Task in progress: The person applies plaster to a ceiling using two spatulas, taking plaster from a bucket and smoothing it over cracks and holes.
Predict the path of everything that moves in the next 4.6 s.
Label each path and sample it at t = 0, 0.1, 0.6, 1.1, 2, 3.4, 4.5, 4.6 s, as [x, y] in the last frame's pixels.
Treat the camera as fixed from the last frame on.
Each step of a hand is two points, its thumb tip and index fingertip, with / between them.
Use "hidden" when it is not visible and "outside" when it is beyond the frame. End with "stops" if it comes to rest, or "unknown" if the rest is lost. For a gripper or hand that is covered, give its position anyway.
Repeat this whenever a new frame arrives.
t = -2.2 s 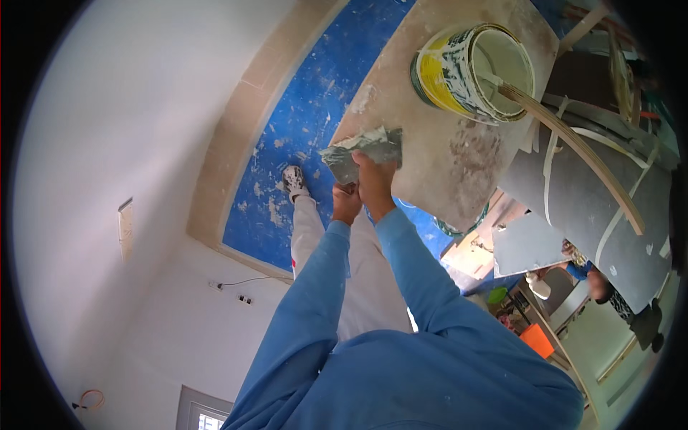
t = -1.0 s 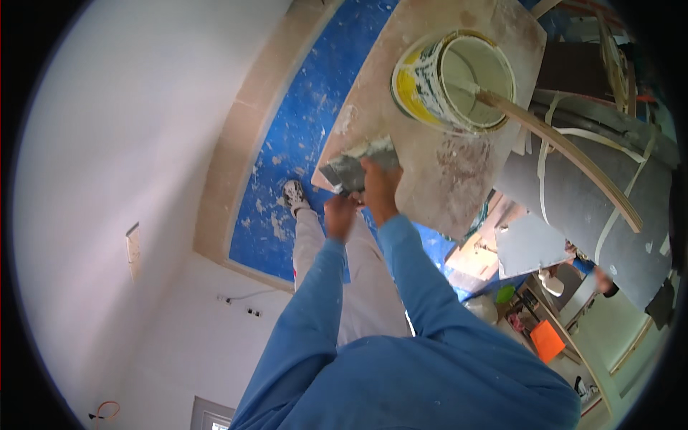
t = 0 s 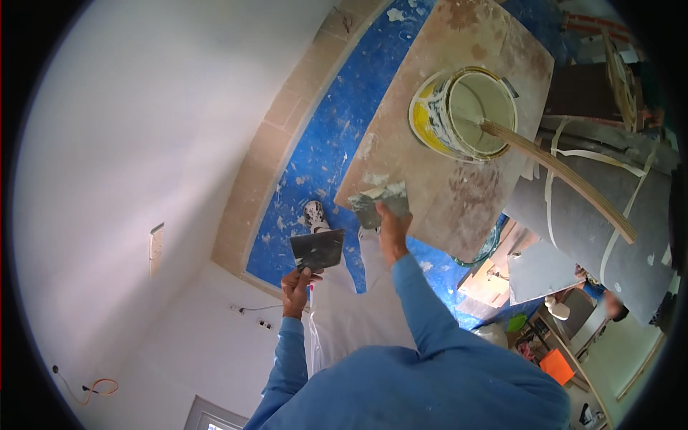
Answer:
metal spatula blade with plaster residue: [380, 203] [372, 197] [365, 162] [364, 220] [420, 195] [365, 194] [392, 184] [389, 186]
dark metal spatula blade: [318, 249] [316, 243] [332, 244] [340, 199] [354, 222] [330, 193] [346, 203] [335, 206]
left hand: [307, 268]/[315, 268] [307, 265]/[315, 264] [313, 257]/[322, 259] [343, 228]/[341, 230] [341, 240]/[338, 234] [341, 212]/[335, 221] [342, 222]/[346, 226] [332, 227]/[338, 231]
right hand: [379, 200]/[384, 193] [372, 201]/[378, 194] [371, 162]/[374, 157] [364, 221]/[368, 209] [423, 196]/[428, 186] [364, 197]/[369, 188] [393, 177]/[394, 171] [393, 182]/[393, 176]

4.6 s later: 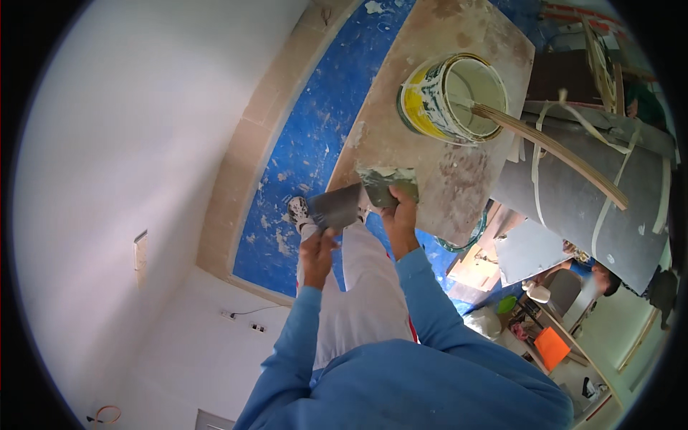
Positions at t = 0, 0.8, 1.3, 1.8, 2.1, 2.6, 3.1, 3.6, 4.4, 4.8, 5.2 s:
metal spatula blade with plaster residue: [388, 186] [364, 171] [396, 175] [377, 173] [367, 175] [357, 186] [393, 174] [365, 192] [373, 176] [368, 198] [374, 187]
dark metal spatula blade: [334, 206] [348, 194] [358, 177] [386, 192] [394, 190] [387, 182] [356, 189] [364, 162] [424, 172] [413, 172] [389, 209]
left hand: [332, 228]/[337, 231] [353, 208]/[348, 201] [371, 199]/[361, 192] [371, 199]/[364, 193] [369, 199]/[363, 192] [366, 203]/[360, 196] [367, 202]/[365, 193] [364, 202]/[366, 201] [378, 204]/[378, 181] [360, 210]/[360, 210] [372, 209]/[373, 208]
right hand: [392, 181]/[392, 176] [359, 196]/[358, 194] [371, 175]/[373, 172] [397, 186]/[399, 182] [403, 180]/[405, 176] [394, 179]/[393, 175] [367, 178]/[370, 177] [373, 157]/[372, 154] [434, 176]/[430, 166] [425, 168]/[419, 161] [393, 201]/[394, 196]

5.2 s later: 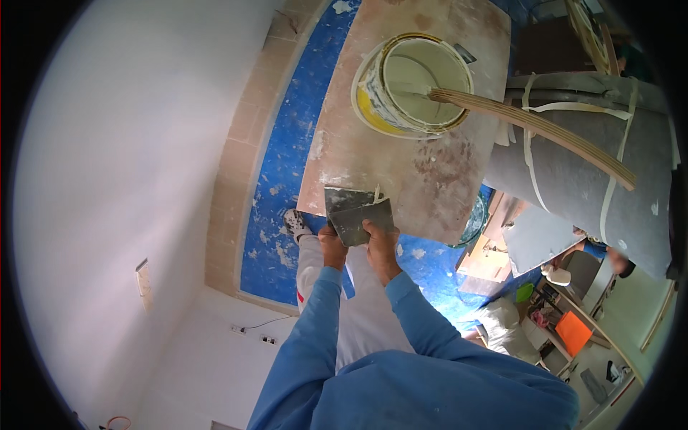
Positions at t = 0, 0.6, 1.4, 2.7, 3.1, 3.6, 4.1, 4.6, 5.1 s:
metal spatula blade with plaster residue: [348, 200] [346, 196] [315, 131] [225, 63] [292, 125] [340, 125] [256, 170] [322, 168] [312, 168]
dark metal spatula blade: [361, 221] [366, 213] [381, 92] hidden [309, 90] [381, 133] [445, 180] [490, 166] [548, 160]
long wooden stirring stick: [532, 123] [532, 123] [532, 123] [532, 123] [532, 123] [532, 123] [532, 123] [532, 123] [587, 105]
left hand: [346, 222]/[348, 220] [350, 221]/[350, 219] [287, 135]/[297, 123] [208, 70]/[203, 54] [276, 140]/[287, 125] [309, 144]/[334, 132] [250, 198]/[258, 186] [292, 191]/[300, 189] [287, 177]/[295, 172]
right hand: [364, 214]/[366, 209] [367, 205]/[370, 199] [401, 122]/[392, 84] unknown

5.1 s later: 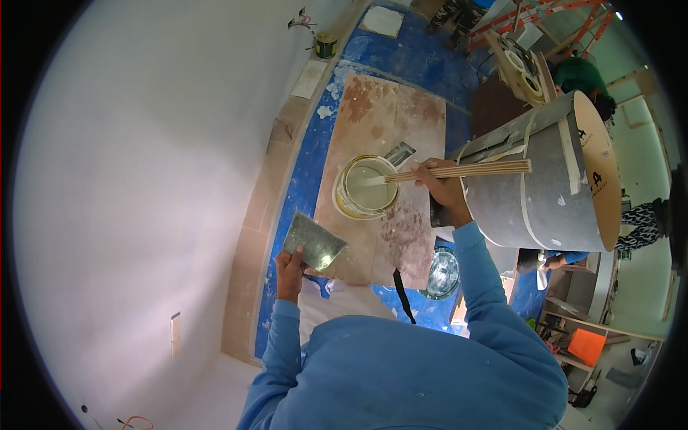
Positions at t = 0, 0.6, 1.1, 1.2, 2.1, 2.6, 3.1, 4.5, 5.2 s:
metal spatula blade with plaster residue: [314, 242] [326, 239] [345, 217] [353, 213] [370, 201] [370, 198] [372, 209] [353, 194] [334, 175]
dark metal spatula blade: [440, 211] [451, 222] [460, 231] [474, 235] [485, 256] [493, 272] [443, 297] [406, 286] [391, 197]
long wooden stirring stick: [451, 171] [443, 181] [464, 191] [471, 192] [470, 248] [440, 285] [448, 255] [445, 211] [445, 211]
left hand: [300, 247]/[304, 245] [313, 246]/[316, 250] [332, 221]/[334, 219] [338, 216]/[341, 212] [352, 205]/[355, 203] [355, 205]/[357, 195] [355, 212]/[359, 202] [333, 206]/[336, 192] [315, 189]/[320, 180]
right hand: [414, 168]/[416, 177] [419, 170]/[417, 181] [460, 175]/[454, 187] [475, 178]/[467, 189] [480, 265]/[486, 258] [433, 289]/[424, 278] [413, 246]/[413, 232] [422, 267]/[405, 271] [406, 188]/[400, 181]

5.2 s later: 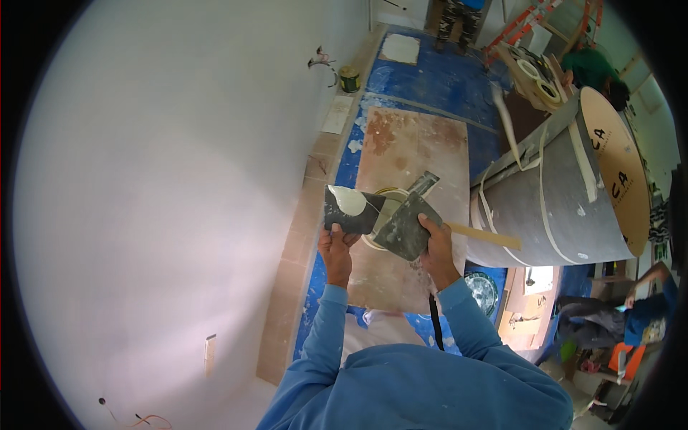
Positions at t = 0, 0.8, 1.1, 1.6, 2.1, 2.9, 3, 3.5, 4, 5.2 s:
metal spatula blade with plaster residue: [353, 211] [281, 249] [263, 287] [233, 370] [217, 384] [218, 384] [215, 385] [210, 385] hidden [244, 394]
dark metal spatula blade: [407, 227] [314, 194] [278, 304] [250, 351] [226, 328] [251, 336] [254, 333] [225, 382] [209, 389] [230, 260]
left hand: [335, 224]/[340, 216] [274, 265]/[274, 255] [249, 300]/[251, 285] [220, 379]/[216, 363] [219, 398]/[210, 389] [216, 399]/[211, 387] [217, 400]/[211, 389] [215, 398]/[211, 389] [218, 402]/[209, 394] [236, 400]/[236, 391]
right hand: [420, 217]/[415, 211] [331, 204]/[323, 191] [300, 302]/[260, 306] [268, 351]/[234, 351] [234, 330]/[230, 322] [259, 340]/[256, 334] [252, 326]/[249, 322] [228, 381]/[223, 374] [213, 389]/[205, 379] [232, 269]/[230, 258]

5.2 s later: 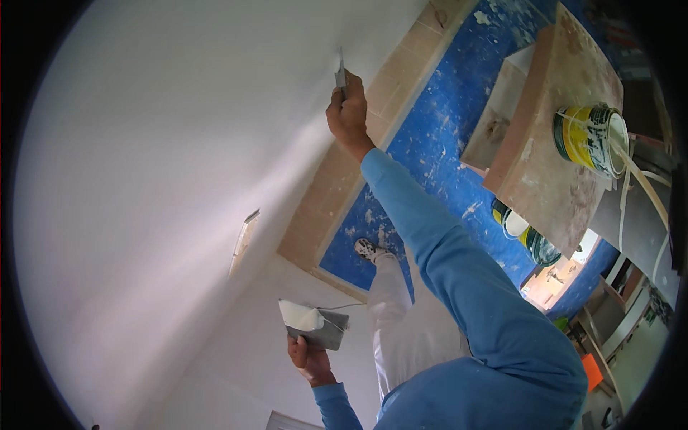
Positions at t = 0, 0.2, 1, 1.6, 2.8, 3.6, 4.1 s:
metal spatula blade with plaster residue: [313, 325] [308, 327] [326, 325] [330, 325] [318, 324] [263, 330] [274, 349]
dark metal spatula blade: [341, 73] [310, 89] [343, 75] outside hidden [274, 175] [271, 339]
left hand: [301, 340]/[294, 318] [298, 343]/[288, 323] [310, 344]/[301, 323] [312, 344]/[303, 328] [291, 340]/[290, 321] [242, 343]/[243, 337] [245, 357]/[239, 344]
right hand: [338, 90]/[341, 70] [309, 112]/[317, 88] [343, 74]/[342, 69] outside unknown

